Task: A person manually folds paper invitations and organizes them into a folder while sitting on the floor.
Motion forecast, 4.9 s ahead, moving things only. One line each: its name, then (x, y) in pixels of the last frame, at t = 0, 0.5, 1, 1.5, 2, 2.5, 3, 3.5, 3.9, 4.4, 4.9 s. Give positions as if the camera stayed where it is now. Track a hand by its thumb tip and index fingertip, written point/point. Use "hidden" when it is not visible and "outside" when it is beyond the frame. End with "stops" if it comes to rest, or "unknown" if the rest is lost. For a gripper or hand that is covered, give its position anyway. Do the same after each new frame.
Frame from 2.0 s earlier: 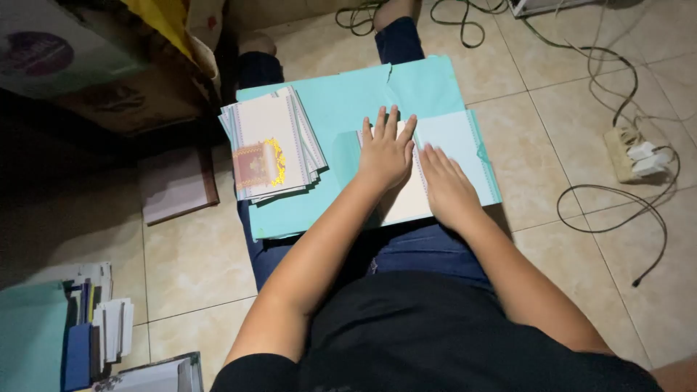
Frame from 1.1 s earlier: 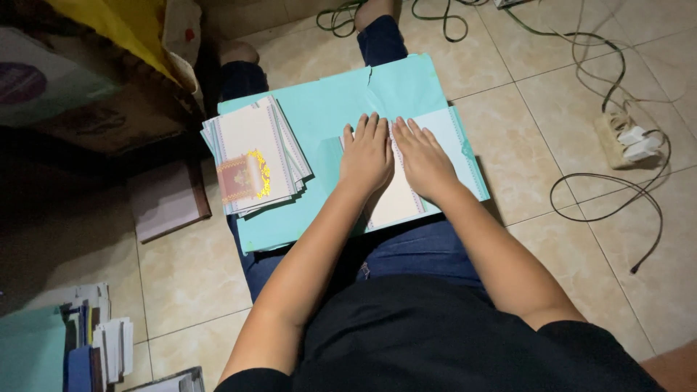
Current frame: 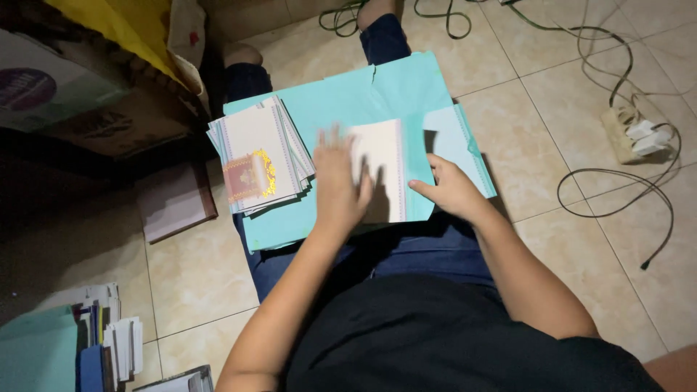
cream and teal paper invitation: (383, 171) (377, 183) (375, 179) stops
left hand: (367, 166)/(355, 137) (386, 181)/(384, 150) (393, 176)/(388, 146) (385, 174)/(384, 141) (384, 170)/(379, 139) (383, 167)/(378, 134) (389, 167)/(389, 137) (389, 175)/(385, 145) (383, 172)/(378, 141) (386, 163)/(374, 135) (393, 179)/(385, 148)
right hand: (413, 186)/(412, 167) (416, 184)/(396, 179) (402, 179)/(393, 153) (405, 174)/(392, 146) (413, 203)/(397, 176) (408, 195)/(398, 168) (400, 162)/(392, 135) (405, 181)/(394, 152) (416, 197)/(396, 170) (403, 166)/(392, 137) (403, 174)/(392, 145)

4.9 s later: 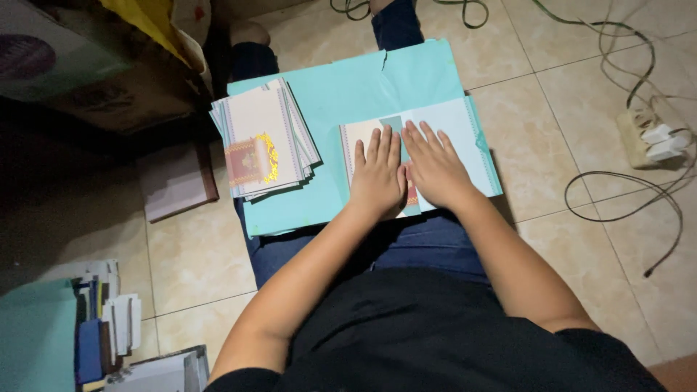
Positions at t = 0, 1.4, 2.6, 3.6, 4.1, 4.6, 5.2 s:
left hand: (403, 166)/(396, 134) (397, 168)/(400, 136) (389, 166)/(403, 148) (396, 166)/(394, 134) (395, 152)/(399, 122) (393, 147)/(390, 118) (390, 144)/(382, 116)
right hand: (412, 162)/(404, 131) (411, 158)/(405, 129) (429, 189)/(425, 151) (412, 198)/(412, 155) (411, 192)/(406, 162) (405, 155)/(398, 127) (400, 143)/(393, 116)

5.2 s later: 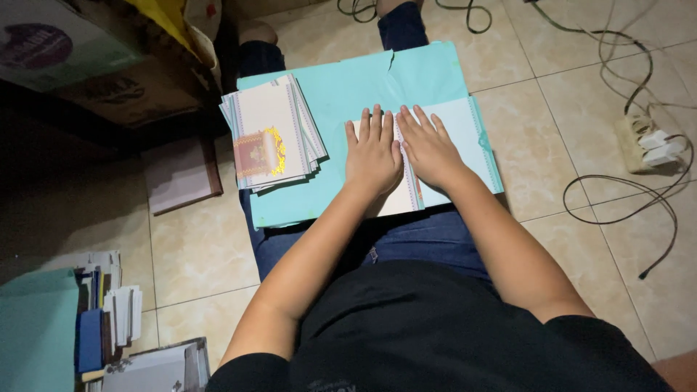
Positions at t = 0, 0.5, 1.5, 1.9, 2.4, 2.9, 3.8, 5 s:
cream and teal paper invitation: (384, 164) (384, 166) (385, 167) (377, 166) (271, 132) (262, 137) stops
cream and teal paper invitation: (460, 139) (460, 139) (460, 139) (460, 139) (460, 139) (460, 139) (432, 158) (403, 159)
left hand: (396, 143)/(388, 115) (398, 144)/(386, 117) (424, 216)/(407, 166) (383, 199)/(401, 170) (248, 169)/(245, 147) (335, 165)/(332, 148) (424, 179)/(432, 153) (403, 155)/(414, 151)
right hand: (406, 142)/(399, 115) (414, 178)/(407, 151) (409, 144)/(402, 119) (420, 139)/(407, 138) (410, 147)/(408, 141) (413, 149)/(411, 142) (460, 149)/(497, 128) (437, 179)/(418, 167)

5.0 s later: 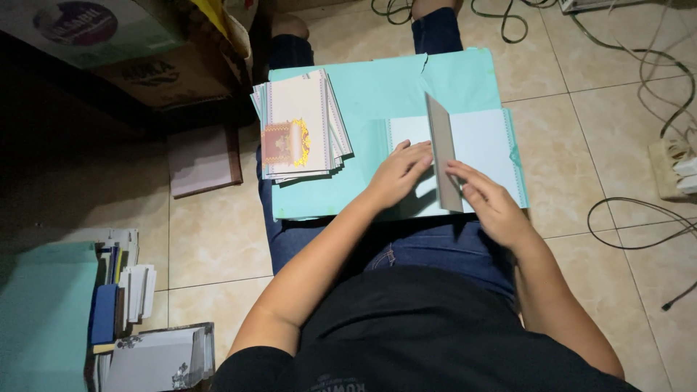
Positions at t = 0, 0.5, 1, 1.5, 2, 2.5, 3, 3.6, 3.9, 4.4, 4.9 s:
cream and teal paper invitation: (441, 159) (446, 158) (431, 158) (424, 165) stops
left hand: (431, 157)/(442, 155) (433, 161)/(430, 167) (424, 156)/(423, 130) (441, 179)/(450, 150) (439, 154)/(446, 127) (431, 144)/(431, 117) (429, 144)/(430, 118) (430, 145)/(430, 119) (431, 145)/(430, 119) stops
right hand: (465, 185)/(446, 171) (488, 206)/(486, 172) (441, 190)/(453, 157) (449, 190)/(452, 159) (450, 180)/(451, 149) (447, 182)/(448, 151) (441, 172)/(447, 141) (441, 167)/(450, 136) (444, 173)/(450, 143) (442, 168)/(447, 137) (445, 165)/(447, 136)

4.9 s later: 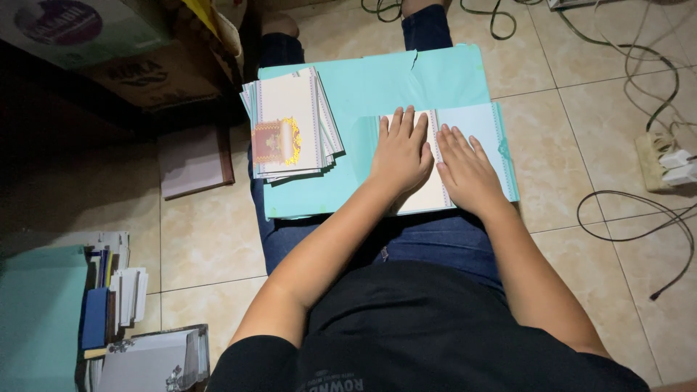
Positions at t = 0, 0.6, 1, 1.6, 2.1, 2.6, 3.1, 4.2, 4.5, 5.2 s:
cream and teal paper invitation: (413, 161) (411, 162) (410, 163) (413, 163) (416, 164) (409, 157) (409, 162) (411, 162) (412, 157) (414, 145)
left hand: (427, 145)/(424, 116) (425, 145)/(423, 116) (426, 145)/(423, 117) (425, 145)/(421, 117) (437, 140)/(446, 116) (419, 182)/(422, 150) (416, 179)/(414, 147) (412, 179)/(409, 147) (409, 178)/(414, 138) (402, 143)/(376, 119)
right hand: (437, 161)/(439, 132) (447, 154)/(470, 128) (438, 165)/(438, 137) (440, 152)/(442, 126) (450, 172)/(439, 147) (437, 142)/(427, 116) (444, 195)/(441, 164) (443, 197)/(457, 165) (439, 200)/(437, 189) (451, 179)/(455, 165)

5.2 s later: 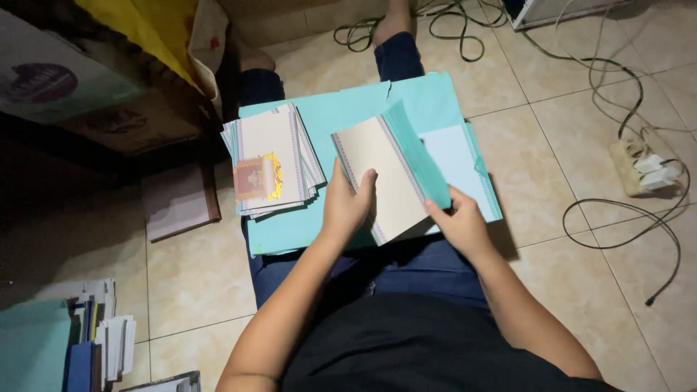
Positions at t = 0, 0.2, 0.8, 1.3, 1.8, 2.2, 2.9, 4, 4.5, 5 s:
cream and teal paper invitation: (388, 174) (383, 192) (371, 201) stops
left hand: (375, 174)/(349, 152) (376, 172)/(339, 134) (388, 190)/(379, 162) (388, 195)/(372, 163) (386, 198)/(372, 164) (387, 193)/(384, 170) (378, 189)/(376, 192) (391, 193)/(383, 154) (389, 187)/(374, 156) (387, 186)/(369, 155)
right hand: (427, 204)/(430, 190) (428, 214)/(422, 192) (406, 191)/(388, 168) (426, 216)/(400, 194) (421, 214)/(395, 192) (401, 178)/(372, 160) (400, 234)/(402, 199) (405, 219)/(399, 194) (415, 221)/(401, 196) (408, 199)/(392, 175)

